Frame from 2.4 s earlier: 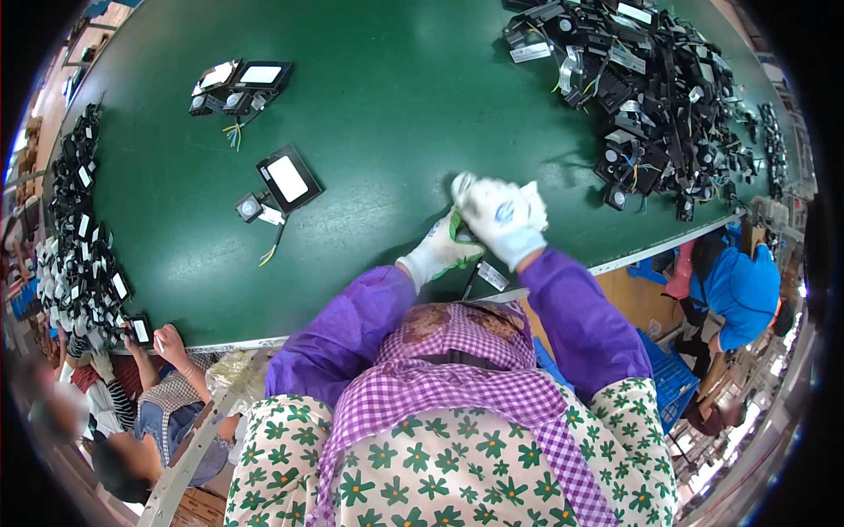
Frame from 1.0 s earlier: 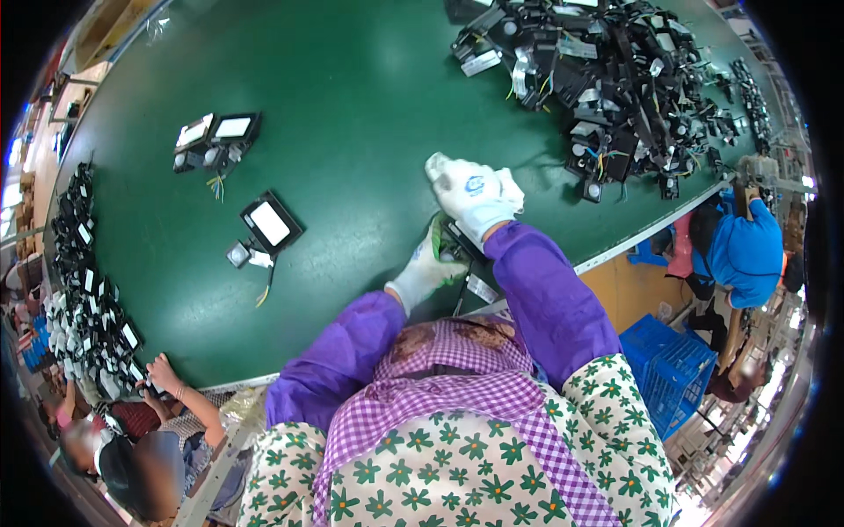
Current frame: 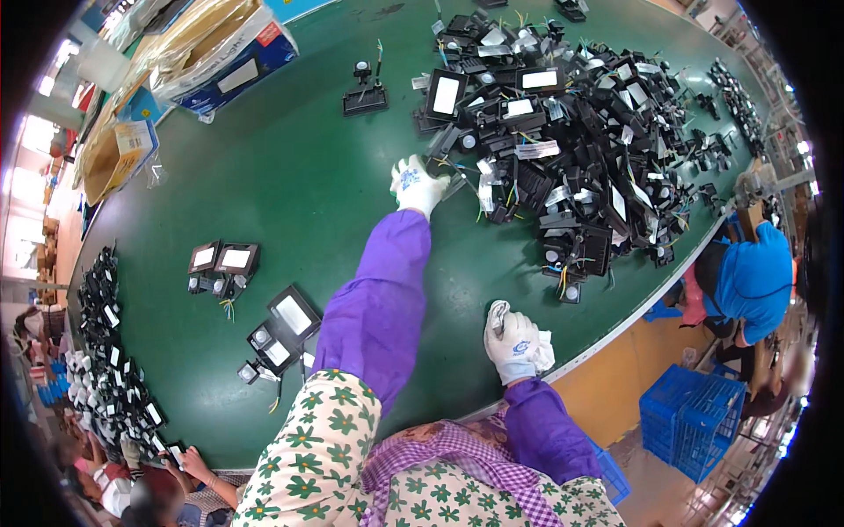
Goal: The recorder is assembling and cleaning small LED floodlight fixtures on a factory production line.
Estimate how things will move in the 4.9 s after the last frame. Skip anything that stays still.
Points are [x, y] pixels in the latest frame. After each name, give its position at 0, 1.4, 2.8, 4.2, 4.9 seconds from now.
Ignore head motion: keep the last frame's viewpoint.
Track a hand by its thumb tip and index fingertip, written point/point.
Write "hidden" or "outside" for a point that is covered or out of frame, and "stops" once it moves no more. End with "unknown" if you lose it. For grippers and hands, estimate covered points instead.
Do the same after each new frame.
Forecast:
white wiping cloth: [535, 348] [438, 318] [449, 300] [471, 344] [441, 339]
black LED floodlight with sensor: [433, 171] [423, 326] [441, 342] [443, 341] [429, 332]
left hand: [446, 182]/[415, 162] [415, 353]/[403, 342] [434, 366]/[424, 322] stops
right hand: [492, 324]/[504, 325] [434, 322]/[443, 310] [417, 298]/[430, 298] [464, 345]/[473, 343] [430, 334]/[438, 321]

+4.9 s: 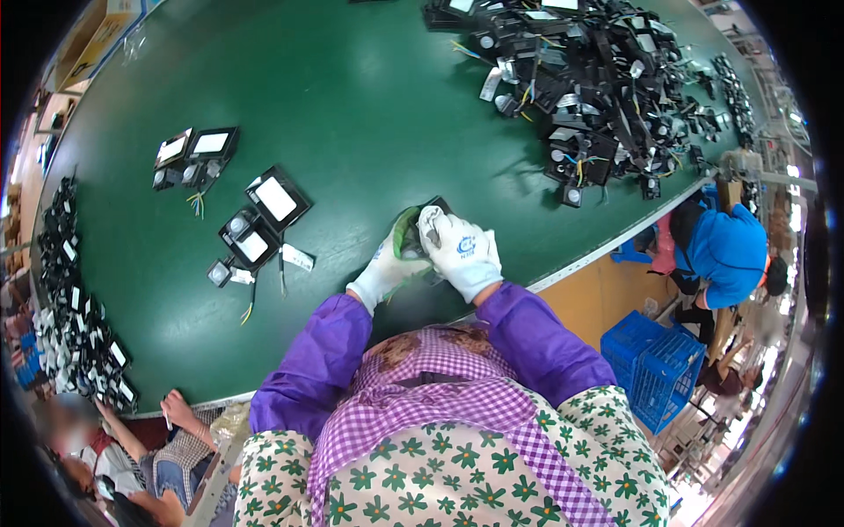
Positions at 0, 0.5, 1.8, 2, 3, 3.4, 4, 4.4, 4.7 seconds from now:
white wiping cloth: [442, 229] [539, 227] [559, 176] [584, 230] [451, 238] [448, 240] [441, 234] [442, 252] [430, 248]
black LED floodlight with sensor: [426, 224] [325, 190] [248, 211] stops
black LED floodlight with sensor: hidden hidden [517, 221] [504, 224] [425, 247] [423, 242] [414, 254] stops
left hand: [433, 264]/[418, 211] [306, 220]/[285, 182] [461, 213]/[467, 183] [469, 220]/[477, 192] [396, 279]/[399, 252] [403, 271]/[387, 236] [404, 283]/[393, 253] [407, 283]/[400, 258] [408, 284]/[401, 264]
right hand: [432, 223]/[439, 211] [559, 194]/[550, 195] [570, 139]/[561, 139] [608, 196]/[604, 187] [445, 236]/[457, 232] [440, 238]/[453, 235] [425, 229]/[436, 215] [405, 246]/[409, 232] [406, 233]/[413, 222]

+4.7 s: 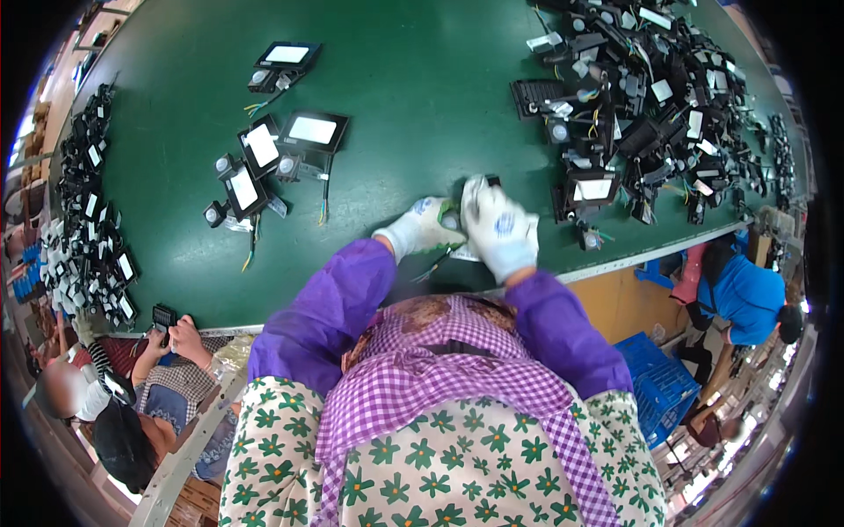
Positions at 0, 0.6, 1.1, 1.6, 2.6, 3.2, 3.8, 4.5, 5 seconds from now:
white wiping cloth: [494, 211] [492, 172] [508, 219] [500, 209] [505, 175] [544, 245] [534, 240] [487, 160] [496, 186]
black LED floodlight with sensor: [475, 211] [478, 216] [484, 209] [480, 209] [480, 211] [317, 175] stops
black LED floodlight with sensor: [538, 97] [538, 97] [538, 97] [538, 97] [538, 97] [538, 97] [530, 95] [444, 161] [451, 160]
left hand: [464, 242]/[458, 221] [468, 241]/[461, 218] [467, 242]/[460, 220] [466, 242]/[460, 218] [448, 234]/[446, 210] [338, 137]/[317, 99] [540, 150]/[535, 118] [450, 224]/[446, 194] [442, 230]/[455, 209]
right hand: [475, 190]/[483, 181] [482, 174]/[493, 168] [503, 201]/[517, 190] [491, 199]/[503, 188] [502, 177]/[511, 167] [544, 237]/[548, 237] [536, 237]/[543, 240] [468, 152]/[476, 137] [490, 166]/[496, 163]

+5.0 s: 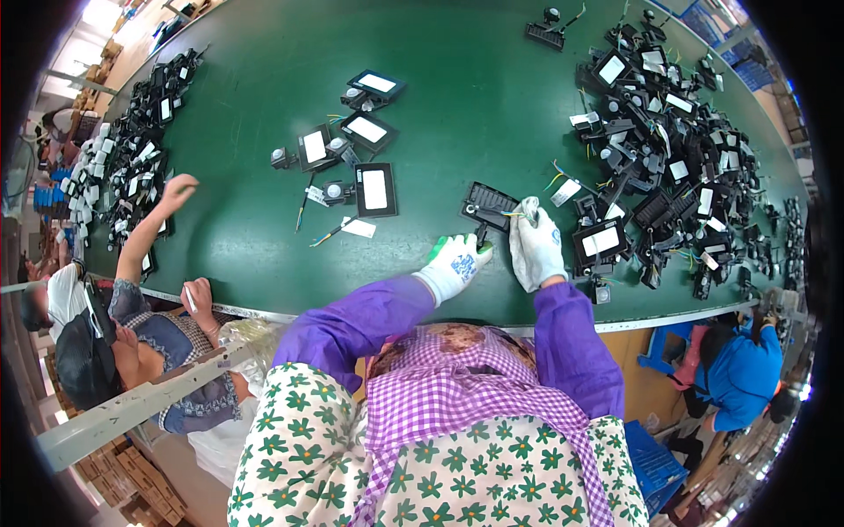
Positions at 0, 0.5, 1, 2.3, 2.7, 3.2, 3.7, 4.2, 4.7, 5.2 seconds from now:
white wiping cloth: [524, 235] [541, 277] [532, 277] [550, 289] [550, 289] [550, 289] [531, 274] [533, 285] [533, 283] [539, 273]
black LED floodlight with sensor: [489, 207] [462, 262] [453, 268] [458, 269] [457, 268] [459, 268] [455, 265] [472, 234] [491, 230] [470, 237]
left hand: [470, 267]/[485, 250] [424, 254]/[430, 245] [419, 273]/[422, 245] [450, 276]/[457, 242] [450, 276]/[457, 241] [451, 276]/[456, 240] [413, 256]/[430, 233] [428, 282]/[450, 265] [445, 211]/[457, 210] [443, 259]/[429, 226]
right hand: [521, 217]/[526, 216] [540, 262]/[548, 262] [531, 287]/[550, 263] [485, 284]/[487, 274] [485, 286]/[488, 277] [484, 280]/[486, 268] [534, 275]/[553, 258] [520, 284]/[535, 270] [523, 286]/[538, 272] [530, 267]/[543, 265]

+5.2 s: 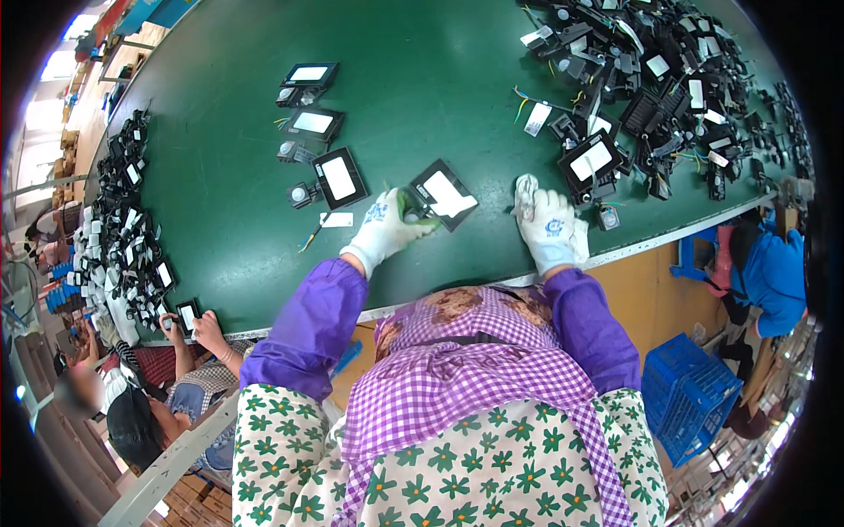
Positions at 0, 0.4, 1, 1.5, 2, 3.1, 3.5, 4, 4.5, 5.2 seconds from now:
white wiping cloth: [534, 208] [498, 184] [485, 163] [447, 174] [483, 216] [552, 233] [540, 249] [551, 246] [510, 209] [508, 216]
black LED floodlight with sensor: [443, 195] [465, 197] [470, 202] [461, 211] [468, 193] [225, 249] stops
black LED floodlight with sensor: [589, 161] [589, 161] [589, 161] [589, 161] [589, 161] [589, 161] [589, 169] [518, 179] [495, 186] [483, 193]
left hand: [427, 224]/[404, 195] [455, 234]/[439, 199] [468, 237]/[448, 191] [473, 238]/[449, 192] [471, 233]/[449, 184] [369, 142]/[342, 116] [565, 150]/[562, 115] [481, 188]/[477, 167] [474, 194]/[479, 185] [477, 201]/[462, 177]
right hand: [522, 204]/[536, 199] [493, 196]/[503, 190] [476, 170]/[482, 164] [452, 174]/[451, 162] [478, 211]/[483, 197] [550, 215]/[557, 214] [544, 233]/[549, 233] [553, 227]/[558, 226] [509, 184]/[513, 183] [501, 175]/[504, 167]

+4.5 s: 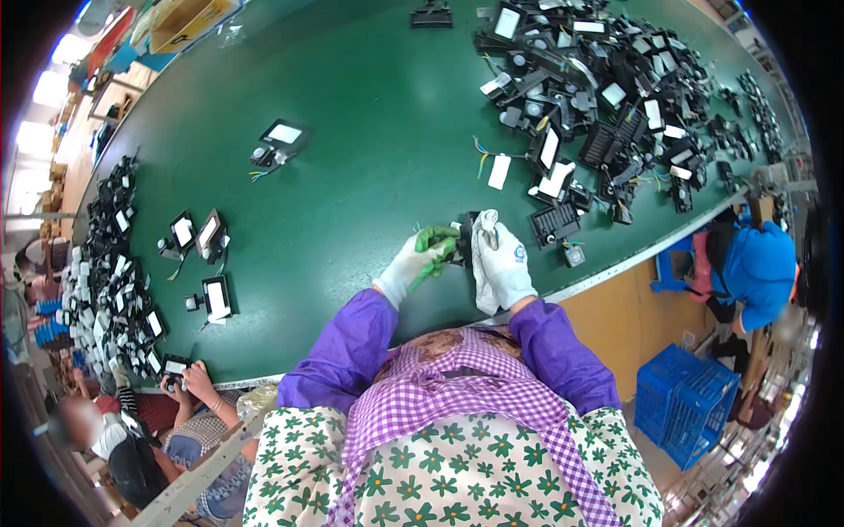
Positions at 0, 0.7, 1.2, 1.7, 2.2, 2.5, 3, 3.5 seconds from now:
white wiping cloth: [484, 260] [483, 266] [487, 256] [485, 227] [446, 225] [448, 228] [464, 202] [472, 254]
black LED floodlight with sensor: [468, 240] [460, 244] [464, 249] [469, 252] [461, 263] [460, 265] [475, 253] [459, 246]
left hand: [449, 249]/[455, 240] [453, 255]/[438, 233] [456, 277]/[447, 238] [464, 283]/[450, 241] stops
right hand: [481, 237]/[486, 235] [474, 229]/[477, 220] [486, 223]/[487, 220] [479, 224]/[483, 216] [444, 223]/[447, 218] [449, 228]/[453, 218] [459, 210]/[464, 203] [464, 238]/[467, 227]

